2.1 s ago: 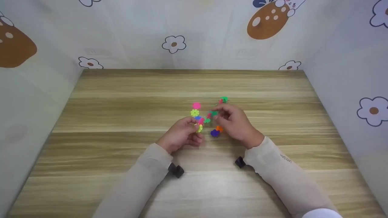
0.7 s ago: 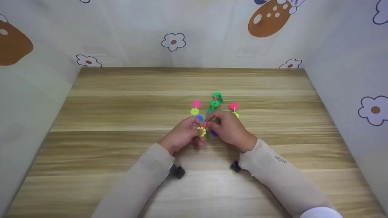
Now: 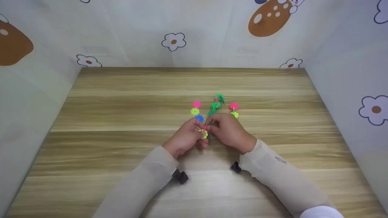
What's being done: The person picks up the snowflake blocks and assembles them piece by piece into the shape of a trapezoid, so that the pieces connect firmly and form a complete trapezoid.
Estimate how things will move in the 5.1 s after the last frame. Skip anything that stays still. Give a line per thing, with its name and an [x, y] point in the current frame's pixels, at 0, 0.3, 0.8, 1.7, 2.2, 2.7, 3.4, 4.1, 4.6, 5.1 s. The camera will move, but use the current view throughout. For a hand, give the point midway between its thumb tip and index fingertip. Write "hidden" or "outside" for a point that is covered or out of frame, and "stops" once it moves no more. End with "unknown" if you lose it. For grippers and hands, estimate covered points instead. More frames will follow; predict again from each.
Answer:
long green snowflake block chain: [212, 113] [210, 113] [194, 126] [192, 132] [192, 134] [192, 135] [193, 137] [192, 138] [192, 138] [190, 127]
short multicolored snowflake block chain: [233, 115] [233, 115] [233, 115] [226, 120] [222, 123] [212, 126] [213, 128] [214, 129] [213, 128] [209, 119]
left hand: [202, 133] [202, 130] [185, 109] [183, 111] [185, 112] [186, 112] [187, 113] [189, 114] [191, 113] [192, 111]
right hand: [203, 129] [202, 130] [197, 144] [225, 109] [216, 112] [202, 118] [202, 120] [202, 122] [202, 120] [199, 111]

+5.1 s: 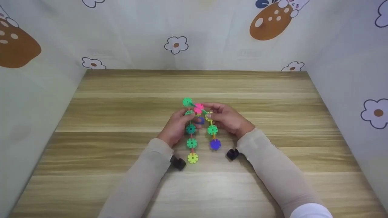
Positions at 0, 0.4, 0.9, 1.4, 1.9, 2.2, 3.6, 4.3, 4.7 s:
long green snowflake block chain: [191, 129] [186, 122] [181, 120] [181, 118] stops
short multicolored snowflake block chain: [210, 121] [202, 117] [197, 114] [195, 112] stops
blue snowflake block: [201, 121] [201, 121] [205, 123] [211, 127] [213, 128] [207, 128] [193, 131] [195, 129] [195, 127]
left hand: [194, 113] [188, 110] [180, 109] [178, 108] stops
right hand: [200, 113] [201, 111] [205, 124] [210, 128] [210, 130] [204, 129] [187, 140] [188, 139] [189, 137]

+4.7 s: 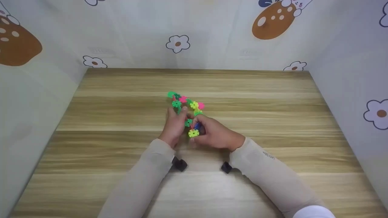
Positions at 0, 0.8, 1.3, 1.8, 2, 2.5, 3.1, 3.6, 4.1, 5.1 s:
left hand: [178, 108] [182, 120] [182, 122] [183, 123] [183, 123] [183, 122] [179, 121] [178, 122] [178, 123] [182, 123]
right hand: [190, 137] [189, 133] [189, 131] [189, 133] [189, 133] [188, 135] [206, 113] [205, 119] [207, 120] [203, 116]

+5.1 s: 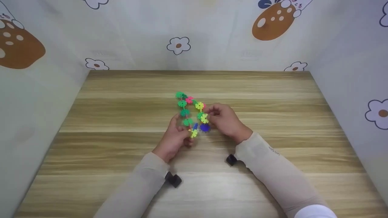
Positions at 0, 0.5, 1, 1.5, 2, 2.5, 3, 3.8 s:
yellow snowflake block: [204, 118] [201, 123] [201, 124] [201, 126] [201, 125] [200, 124] [197, 121] [196, 121]
right hand: [204, 117] [200, 121] [200, 122] [200, 125] [200, 124] [209, 111] [210, 116] [211, 117]

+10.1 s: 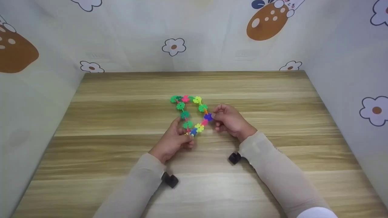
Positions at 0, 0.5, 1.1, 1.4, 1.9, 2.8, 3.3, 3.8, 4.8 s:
right hand: [210, 116] [210, 118] [206, 118] [205, 118] [204, 120] [204, 120] [204, 122] [203, 121] [200, 122]

